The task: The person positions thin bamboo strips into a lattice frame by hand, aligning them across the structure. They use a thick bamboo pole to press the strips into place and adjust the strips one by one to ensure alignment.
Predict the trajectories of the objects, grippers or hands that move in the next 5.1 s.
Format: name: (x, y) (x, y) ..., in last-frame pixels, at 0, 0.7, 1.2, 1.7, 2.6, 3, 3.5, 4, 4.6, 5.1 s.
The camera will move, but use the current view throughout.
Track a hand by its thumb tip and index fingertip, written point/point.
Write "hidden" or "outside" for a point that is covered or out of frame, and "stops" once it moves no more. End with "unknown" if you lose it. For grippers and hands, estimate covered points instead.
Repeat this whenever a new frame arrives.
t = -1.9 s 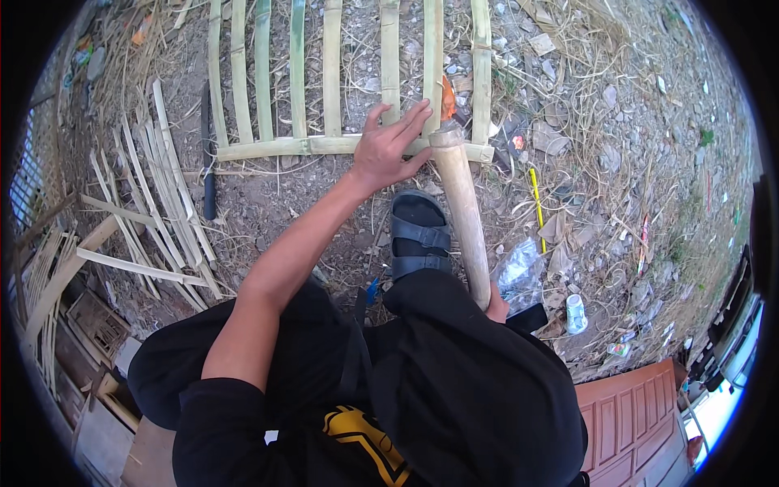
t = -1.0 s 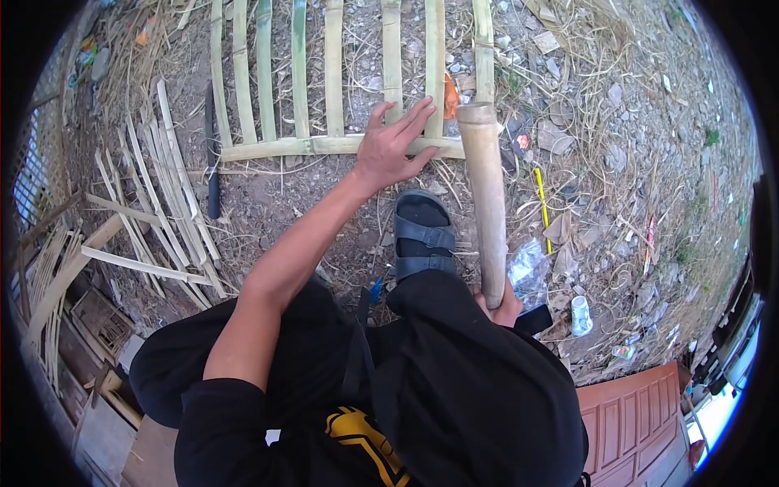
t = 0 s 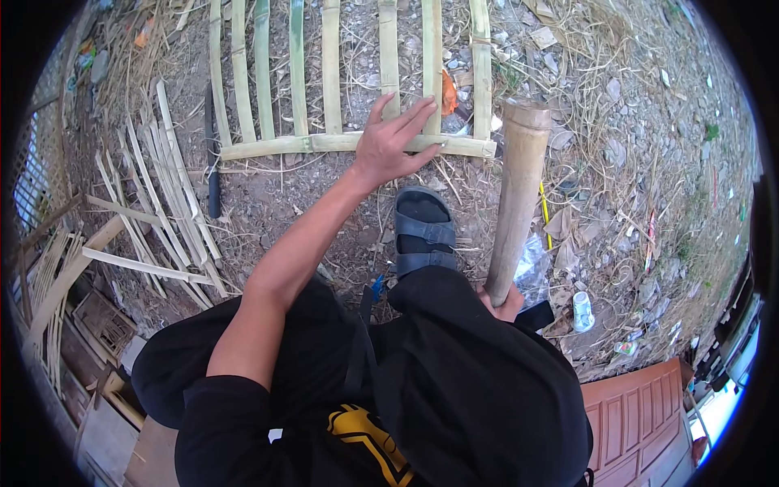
thick bamboo pole: (515, 209) (499, 200) (471, 209) (489, 221) (527, 244) (461, 209) (486, 222) (525, 228) (523, 228) (478, 198)
left hand: (438, 146)/(433, 103) (443, 151)/(440, 145) (437, 151)/(431, 141) (438, 150)/(417, 119) (443, 150)/(419, 105) (439, 144)/(416, 95) stops

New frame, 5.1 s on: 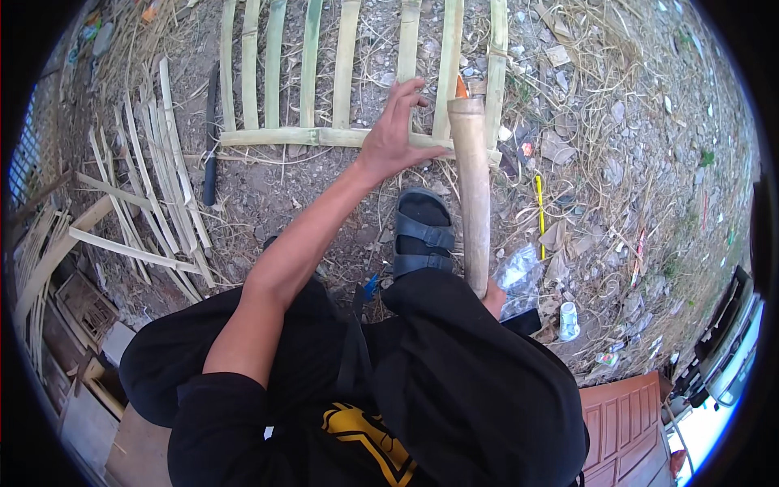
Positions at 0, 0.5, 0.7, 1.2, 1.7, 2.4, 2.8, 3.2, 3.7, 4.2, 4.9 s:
thick bamboo pole: (475, 205) (453, 208) (470, 214) (499, 199) (475, 198) (515, 176) (512, 172) (513, 178) (511, 174) (532, 162) (524, 109)
left hand: (442, 151)/(424, 102) (441, 142)/(421, 91) (440, 146)/(423, 95) (443, 153)/(427, 102) (443, 151)/(423, 99) (446, 157)/(443, 142) (447, 154)/(440, 150) (443, 153)/(440, 151) (440, 154)/(435, 149) (430, 159)/(408, 110) (416, 113)/(381, 88)
right hand: (466, 285)/(474, 274) (463, 281)/(468, 269) (460, 285)/(468, 273) (467, 284)/(472, 280) (466, 280)/(470, 276) (471, 262)/(475, 262) (469, 259)/(473, 263) (469, 261)/(473, 265) (470, 258)/(473, 263) (487, 224)/(490, 228) (485, 163)/(492, 160)

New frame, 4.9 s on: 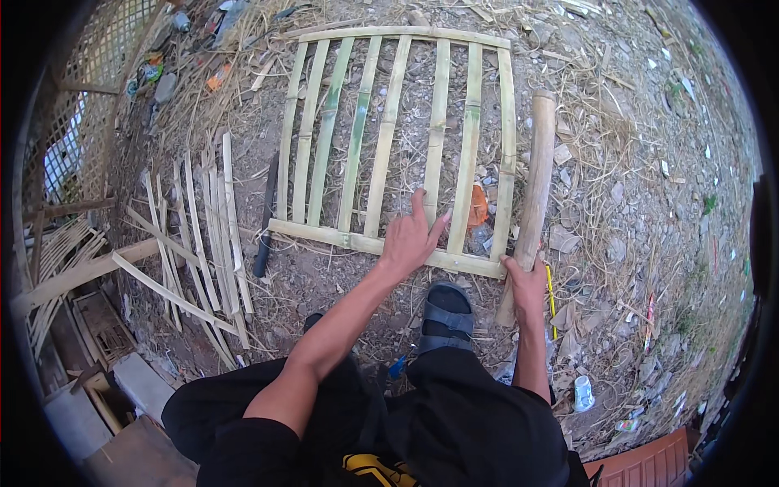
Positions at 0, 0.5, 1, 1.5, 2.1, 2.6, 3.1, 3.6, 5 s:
thick bamboo pole: (534, 207) (537, 215) (539, 226) (531, 229) (502, 224) (477, 203) (450, 167) (429, 156) (453, 193)
bamboo lattice frame: (397, 138) (386, 145) (387, 145) (398, 113) (446, 102) (431, 99) stops
left hand: (445, 217)/(417, 194) (428, 226)/(405, 219) (415, 233)/(395, 225) (385, 192)/(372, 173) (389, 158)/(381, 146) (348, 202)/(331, 192) (428, 184)/(407, 153) (445, 193)/(413, 159) (376, 203)/(386, 204)
right hand: (502, 258)/(509, 255) (479, 286)/(496, 274) (466, 302)/(486, 289) (468, 307)/(483, 289) (459, 313)/(472, 301) (465, 284)/(479, 274) (461, 261)/(477, 241) (467, 235)/(478, 211) (472, 277)/(486, 271)

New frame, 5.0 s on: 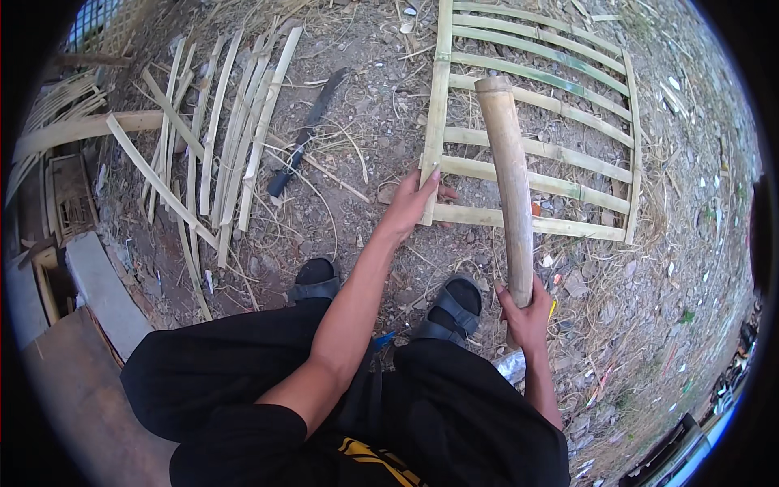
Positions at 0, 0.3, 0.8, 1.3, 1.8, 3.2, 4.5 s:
thick bamboo pole: (515, 201) (492, 199) (475, 219) (514, 216) (514, 210) (561, 199) (643, 218)
left hand: (436, 172)/(440, 177) (433, 179)/(444, 175) (434, 169)/(439, 166) (439, 171)/(444, 169) (438, 173)/(442, 173) (438, 171)/(442, 181) (513, 245)/(516, 251)
right hand: (500, 285)/(511, 284) (489, 286)/(503, 281) (481, 298)/(499, 291) (489, 304)/(502, 294) (503, 304)/(514, 292) (522, 281)/(529, 280) (578, 236)/(585, 232)

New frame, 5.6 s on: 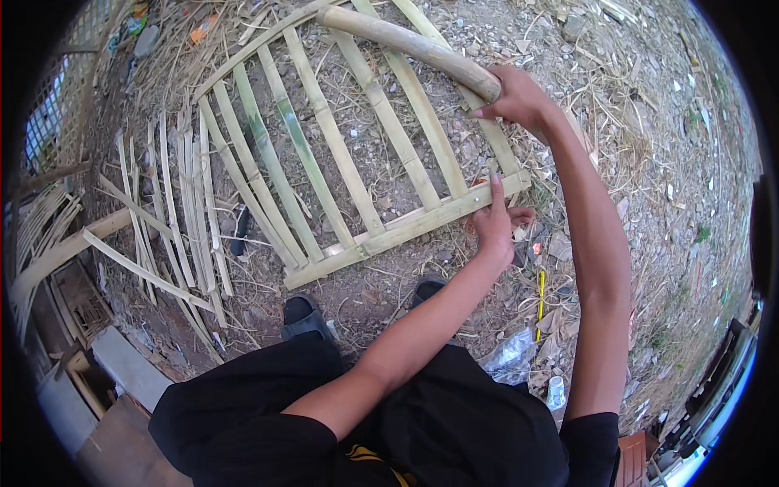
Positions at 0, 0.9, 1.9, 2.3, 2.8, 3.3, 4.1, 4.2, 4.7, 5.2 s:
thick bamboo pole: (426, 51) (569, 199) (530, 196) (518, 184) (531, 179) (541, 183) (535, 181) (536, 181) (538, 187) (535, 190)
left hand: (496, 178)/(502, 185) (465, 189)/(445, 158) (460, 187)/(454, 167) (464, 183)/(457, 161) (464, 180)/(447, 164) (466, 179)/(447, 171) (468, 183)/(451, 173) (469, 183)/(451, 165) (474, 207)/(469, 155) (463, 211)/(469, 157)
right hand: (480, 118)/(480, 87) (510, 250)/(527, 239) (484, 255)/(499, 249) (470, 239)/(485, 225) (480, 211)/(494, 199) (495, 202)/(504, 197) (491, 205)/(496, 196) (491, 207)/(497, 196) (491, 220)/(499, 206) (488, 230)/(499, 213)

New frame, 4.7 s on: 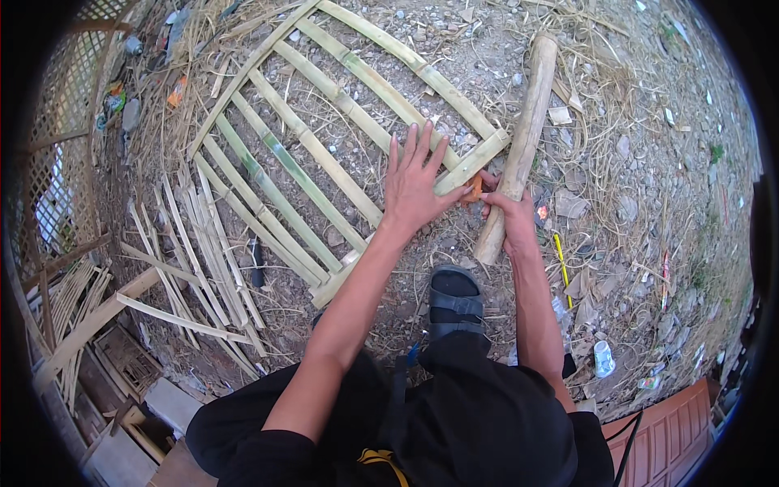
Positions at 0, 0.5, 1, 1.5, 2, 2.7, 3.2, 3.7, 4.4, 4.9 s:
thick bamboo pole: (523, 150) (521, 154) (528, 155) (518, 193) (518, 215) (510, 94) (520, 93) (523, 93) (520, 96) (505, 211)
left hand: (464, 188)/(444, 139) (456, 195)/(446, 141) (456, 195)/(453, 147) (461, 195)/(446, 140) (459, 190)/(444, 137) (455, 196)/(440, 147) (455, 205)/(441, 154) (466, 200)/(447, 146) (465, 190)/(446, 140) (468, 191)/(442, 136)
right hand: (484, 197)/(490, 180) (485, 207)/(493, 188) (490, 214)/(501, 194) (502, 269)/(521, 259) (501, 281)/(516, 276) (503, 164)/(515, 148) (503, 171)/(513, 152) (506, 164)/(516, 149) (509, 162)/(525, 148) (504, 280)/(517, 269)

